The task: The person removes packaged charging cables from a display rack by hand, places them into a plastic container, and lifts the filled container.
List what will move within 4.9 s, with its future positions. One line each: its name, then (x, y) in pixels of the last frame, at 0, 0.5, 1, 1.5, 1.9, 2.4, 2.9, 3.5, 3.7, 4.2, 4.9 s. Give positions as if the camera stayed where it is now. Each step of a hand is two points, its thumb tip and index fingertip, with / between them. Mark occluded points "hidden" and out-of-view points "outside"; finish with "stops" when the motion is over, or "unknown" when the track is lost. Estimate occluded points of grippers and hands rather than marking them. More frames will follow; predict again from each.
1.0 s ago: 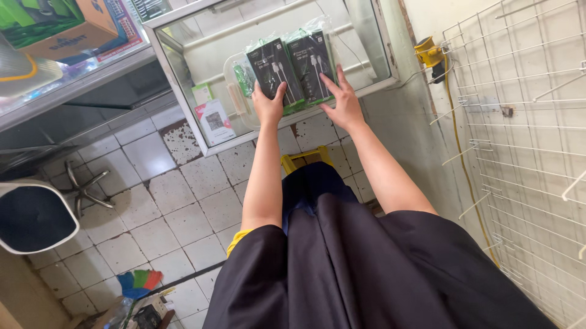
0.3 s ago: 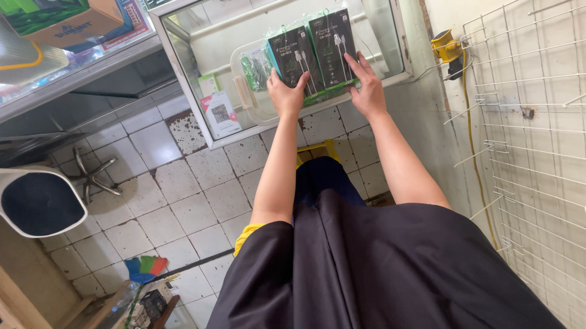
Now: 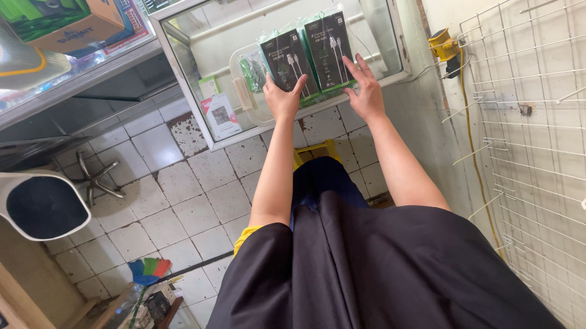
stack of black and green cable packs: (330, 53) (331, 53) (318, 49) stops
left hand: (306, 77)/(265, 74) (308, 79)/(268, 74) (309, 81)/(261, 76) (348, 101)/(319, 69) (405, 138)/(418, 118) (505, 149)/(526, 129) outside outside outside (499, 198)/(515, 165) (366, 168)/(374, 145)
right hand: (343, 92)/(343, 58) (341, 93)/(344, 61) (342, 94)/(347, 62) (362, 103)/(382, 75) (416, 141)/(441, 121) (510, 166)/(542, 151) outside outside outside (516, 227)/(576, 236) (406, 212)/(436, 216)

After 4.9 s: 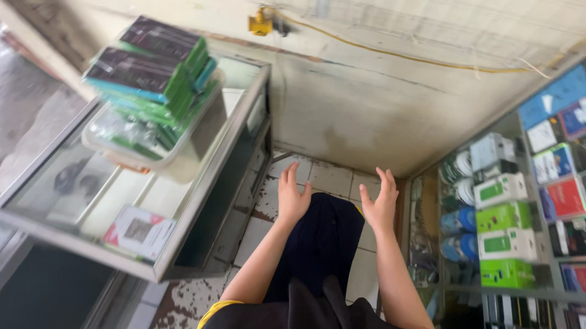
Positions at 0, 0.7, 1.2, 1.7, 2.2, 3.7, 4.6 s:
clear plastic container: (157, 126) (157, 126) (201, 115) (180, 132) (100, 286) outside outside
stack of black cable packs with teal edge: (136, 75) (136, 75) (193, 85) (172, 106) (75, 252) outside outside
stack of black and green cable packs: (165, 42) (165, 42) (216, 54) (187, 75) (76, 217) outside outside
left hand: (306, 183)/(295, 163) (201, 148)/(175, 147) (188, 141)/(161, 138) (178, 162)/(148, 159) (121, 266)/(79, 278) outside outside
right hand: (361, 186)/(379, 169) (288, 109)/(292, 96) (290, 52)/(274, 53) (266, 56)/(247, 52) (169, 111)/(144, 104) outside outside

